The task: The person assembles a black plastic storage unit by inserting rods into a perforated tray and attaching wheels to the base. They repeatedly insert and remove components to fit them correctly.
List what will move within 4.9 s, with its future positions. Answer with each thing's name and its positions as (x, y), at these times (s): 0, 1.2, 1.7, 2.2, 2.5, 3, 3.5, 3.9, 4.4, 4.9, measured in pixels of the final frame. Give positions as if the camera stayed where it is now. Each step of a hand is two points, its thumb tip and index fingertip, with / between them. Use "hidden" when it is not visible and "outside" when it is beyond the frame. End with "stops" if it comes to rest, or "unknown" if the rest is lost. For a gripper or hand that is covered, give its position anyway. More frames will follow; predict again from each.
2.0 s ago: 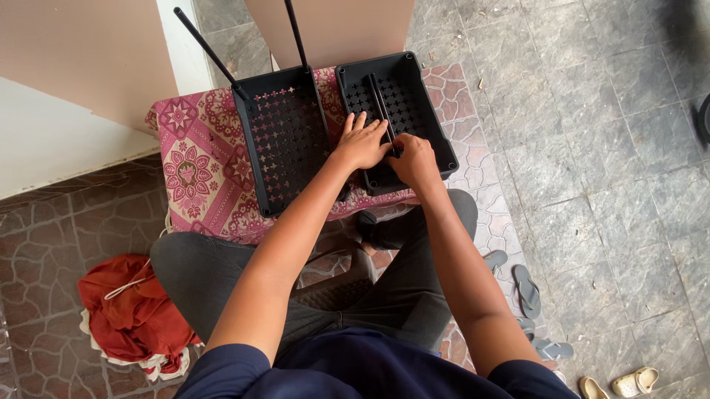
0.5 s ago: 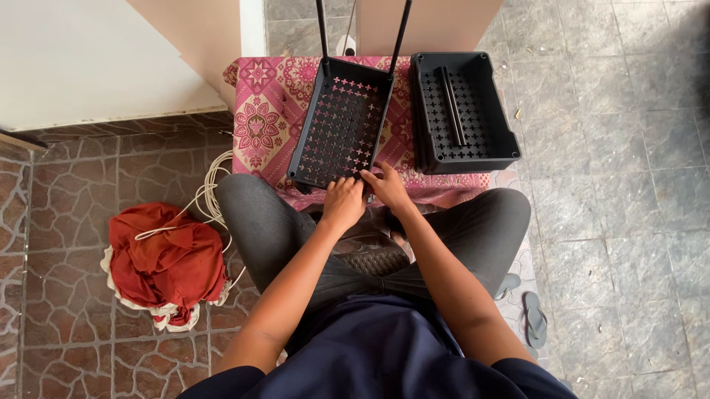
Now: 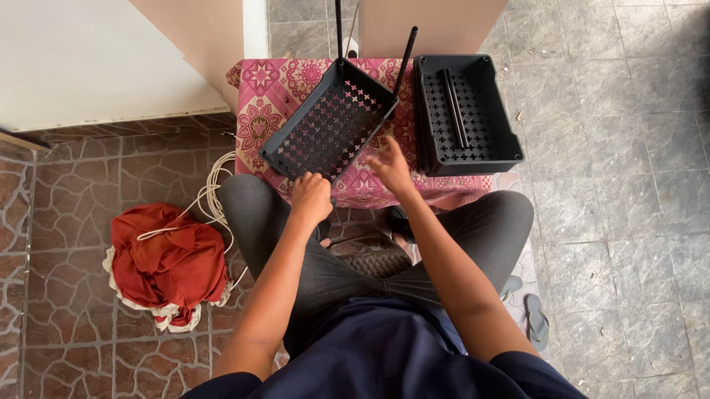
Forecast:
black perforated tray with wheels: (330, 124) (325, 124) (325, 117) (328, 118) (339, 119) (339, 120) (357, 115) stops
black rod: (338, 28) (388, 34) (410, 69) (412, 73) (422, 113) (415, 125) (408, 149) (407, 151) (408, 147) (401, 147)
black rod: (405, 61) (415, 107) (385, 148) (381, 151) (354, 168) (338, 168) (319, 151) stops
left hand: (324, 197)/(323, 193) (342, 154)/(344, 155) (322, 150)/(322, 148) (346, 160)/(317, 150) (333, 157)/(319, 143) (323, 159)/(315, 150) (319, 140)/(328, 138) (317, 173)/(309, 172) (397, 168)/(399, 152) (394, 169)/(395, 156)
right hand: (368, 158)/(388, 135) (398, 126)/(399, 127) (371, 170)/(392, 134) (378, 161)/(393, 139) (387, 149)/(415, 128) (395, 147)/(397, 152) (383, 162)/(390, 159) (379, 165)/(401, 150) (394, 158)/(403, 152) (396, 147)/(406, 145)

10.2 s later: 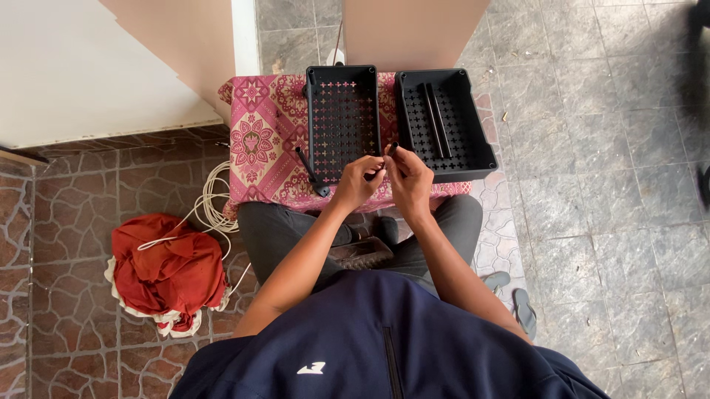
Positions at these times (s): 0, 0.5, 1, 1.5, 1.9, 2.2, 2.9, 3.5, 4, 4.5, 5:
black rod: (388, 157) (389, 155) (388, 156) (389, 155) (384, 151) (378, 124) (408, 138) (437, 116) (431, 112) (432, 122) (432, 122)
left hand: (383, 170)/(385, 161) (384, 171)/(386, 161) (384, 171)/(385, 161) (385, 171)/(385, 158) (384, 167)/(383, 156) (386, 151)/(376, 125) (404, 118)/(386, 78) (433, 151)/(437, 133) (423, 155)/(433, 141) (383, 181)/(387, 170) (316, 181)/(313, 169)
right hand: (386, 157)/(389, 147) (388, 158)/(391, 147) (386, 159)/(390, 146) (387, 157)/(389, 143) (397, 155)/(392, 139) (393, 169)/(384, 163) (428, 182)/(418, 174) (442, 152)/(447, 141) (440, 145)/(448, 141) (421, 150)/(423, 148) (345, 169)/(347, 150)

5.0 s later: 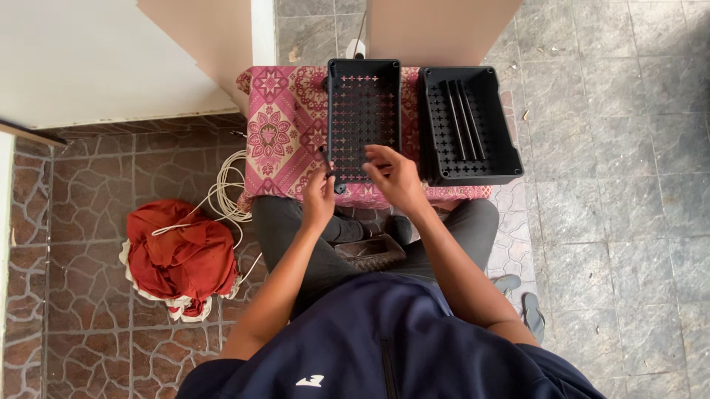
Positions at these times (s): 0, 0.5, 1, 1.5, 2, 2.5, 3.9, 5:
black rod: (326, 164) (343, 157) stops
left hand: (333, 175)/(330, 163) (346, 174)/(345, 164) (347, 172)/(344, 169) stops
right hand: (365, 166)/(367, 146) (339, 165)/(348, 151) (340, 159)/(347, 150) stops

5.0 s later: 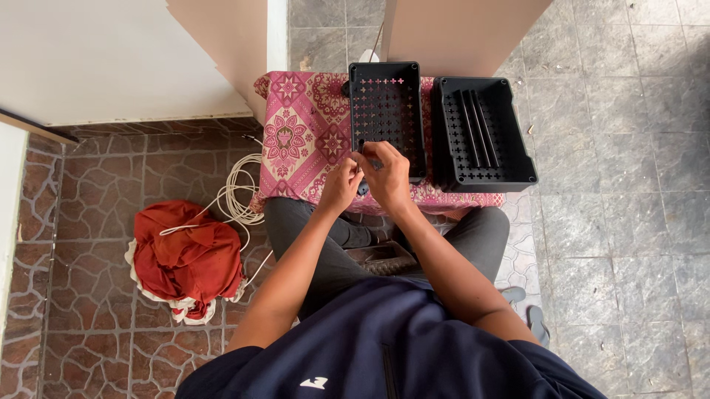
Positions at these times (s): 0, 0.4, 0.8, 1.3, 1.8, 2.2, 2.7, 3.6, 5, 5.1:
black rod: (469, 129) (469, 129) (469, 129) (469, 129) (469, 129) (469, 129) (469, 129) (469, 129) (464, 110) (465, 110)
black rod: (362, 157) (362, 153) (362, 153) (362, 150) (360, 150) (362, 147) (355, 128) (462, 124) (460, 111) (461, 111)
black rod: (479, 129) (479, 129) (479, 129) (479, 129) (479, 129) (479, 129) (479, 129) (479, 129) (468, 111) (468, 111)
left hand: (363, 172)/(355, 169) (362, 171)/(357, 169) (363, 171)/(358, 168) (363, 171)/(357, 165) (360, 170)/(353, 168) (349, 165)/(349, 149) (359, 118)/(342, 89) (459, 127)/(450, 101) (459, 135)/(455, 107) (457, 140)/(455, 107)
right hand: (356, 155)/(363, 147) (360, 155)/(359, 143) (361, 154)/(362, 141) (359, 152)/(364, 141) (357, 157)/(358, 147) (361, 155)/(355, 141) (367, 175)/(367, 162) (464, 176)/(473, 166) (468, 156)/(473, 140) (470, 156)/(474, 140)

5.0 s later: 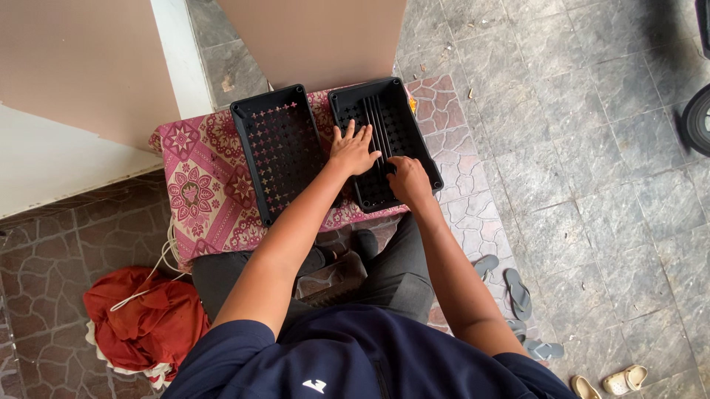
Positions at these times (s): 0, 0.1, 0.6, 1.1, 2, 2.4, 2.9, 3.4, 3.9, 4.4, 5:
black perforated tray with wheels: (282, 153) (282, 153) (282, 153) (282, 153) (282, 153) (285, 163) (288, 162) (293, 158) (270, 160) (264, 159) (261, 157)
black rod: (373, 131) (373, 131) (376, 131) (371, 133) (378, 151) stops
black rod: (369, 132) (370, 132) (373, 132) (367, 135) (374, 153) stops
black rod: (377, 130) (378, 130) (379, 130) (377, 132) (382, 148) stops
left hand: (379, 153)/(368, 124) (378, 158)/(368, 124) (373, 175)/(369, 131) (374, 174)/(371, 131) (330, 207)/(322, 190) (319, 220)/(315, 215) (319, 215)/(314, 215) (323, 216)/(297, 198) (282, 225)/(272, 223) (284, 227)/(274, 209) (276, 219)/(269, 205)
right hand: (389, 176)/(390, 159) (391, 176)/(390, 159) (394, 176)/(391, 161) (387, 179)/(387, 160) (375, 189)/(379, 168) (333, 229)/(334, 205) (331, 218)/(344, 194) (331, 213)/(338, 196) (312, 218)/(319, 203) (293, 229)/(292, 214) (303, 235)/(300, 209)

